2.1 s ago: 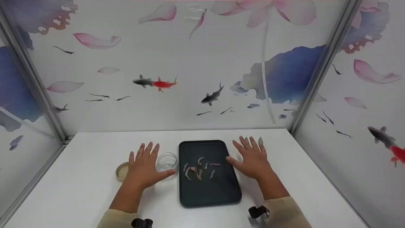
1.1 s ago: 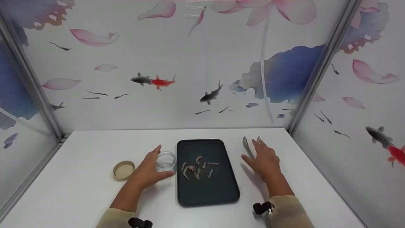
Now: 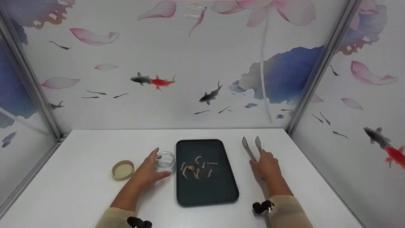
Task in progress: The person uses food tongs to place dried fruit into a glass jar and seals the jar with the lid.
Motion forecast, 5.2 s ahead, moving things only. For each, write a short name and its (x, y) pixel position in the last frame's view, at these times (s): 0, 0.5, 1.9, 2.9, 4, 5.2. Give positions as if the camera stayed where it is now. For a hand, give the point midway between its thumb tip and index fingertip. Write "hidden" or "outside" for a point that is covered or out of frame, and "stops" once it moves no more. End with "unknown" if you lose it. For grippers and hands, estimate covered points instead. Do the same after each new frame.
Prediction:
metal food tongs: (256, 156) (254, 153) (236, 153) (229, 163) (224, 158) (195, 154)
straight dried fruit strip: (213, 163) (213, 163) (213, 163) (213, 164) (208, 156) (178, 152)
right hand: (259, 155) (259, 153) (242, 155) (237, 165) (233, 162) (206, 156)

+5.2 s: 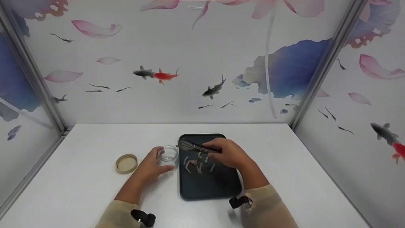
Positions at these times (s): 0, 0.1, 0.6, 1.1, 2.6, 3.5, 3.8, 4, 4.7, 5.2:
metal food tongs: (199, 148) (197, 148) (189, 148) (186, 151) (217, 152) (229, 164) (229, 163) (229, 161) (230, 159) (226, 152)
straight dried fruit strip: (181, 146) (178, 146) (171, 147) hidden hidden hidden hidden hidden hidden hidden
straight dried fruit strip: (212, 168) (212, 168) (212, 168) (212, 168) (212, 168) (212, 168) (212, 165) (213, 162) (214, 159) (210, 150)
right hand: (209, 150) (207, 150) (199, 151) (197, 152) (225, 155) (238, 167) (238, 165) (238, 163) (239, 162) (235, 156)

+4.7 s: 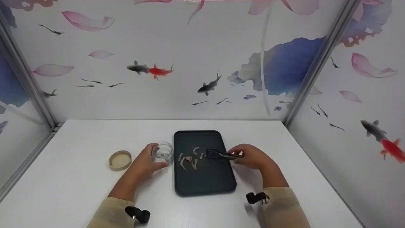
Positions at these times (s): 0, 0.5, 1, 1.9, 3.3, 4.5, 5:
metal food tongs: (225, 155) (221, 148) (213, 147) (192, 147) (192, 147) (220, 151) (219, 155)
straight dried fruit strip: (209, 155) (205, 146) (197, 144) (174, 145) hidden hidden hidden
right hand: (234, 158) (230, 152) (222, 149) (203, 150) (202, 150) (228, 154) (226, 157)

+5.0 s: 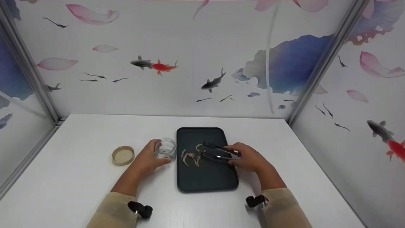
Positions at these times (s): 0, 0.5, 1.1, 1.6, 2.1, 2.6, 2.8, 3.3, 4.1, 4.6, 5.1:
metal food tongs: (221, 153) (221, 153) (220, 153) (220, 153) (221, 150) (218, 147) (215, 145) (202, 143) (185, 143) (190, 141) (207, 140)
short dried fruit piece: (203, 153) (203, 153) (203, 153) (203, 153) (204, 149) (201, 145) (197, 143) (184, 141) (167, 142) hidden hidden
right hand: (229, 155) (228, 155) (229, 156) (229, 156) (229, 153) (227, 150) (223, 148) (211, 145) (195, 145) (200, 143) (216, 143)

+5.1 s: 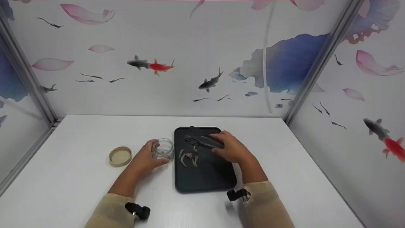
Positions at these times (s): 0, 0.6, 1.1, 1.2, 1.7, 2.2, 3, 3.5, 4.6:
metal food tongs: (205, 140) (212, 143) (213, 145) (213, 145) (211, 146) (210, 147) (208, 142) (199, 139) (183, 144)
curved dried fruit strip: (195, 148) (195, 148) (195, 148) (195, 148) (193, 149) (190, 148) (187, 139) (178, 136) (161, 142)
right hand: (214, 142) (221, 145) (222, 148) (222, 148) (220, 149) (218, 151) (216, 144) (208, 143) (193, 147)

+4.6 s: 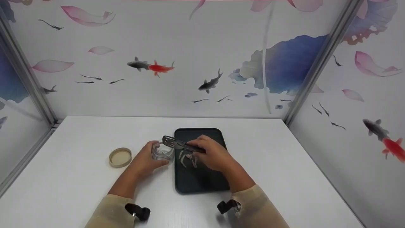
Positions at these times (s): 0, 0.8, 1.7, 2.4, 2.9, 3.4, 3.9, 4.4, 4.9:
metal food tongs: (184, 145) (191, 142) (210, 154) (211, 160) (211, 160) (211, 160) (211, 157) (212, 150) (209, 144)
forked dried fruit strip: (195, 163) (195, 163) (195, 163) (195, 163) (195, 163) (194, 162) (194, 157) (193, 148) (190, 139)
right hand: (193, 148) (201, 146) (221, 155) (222, 161) (222, 161) (221, 161) (221, 159) (221, 153) (217, 147)

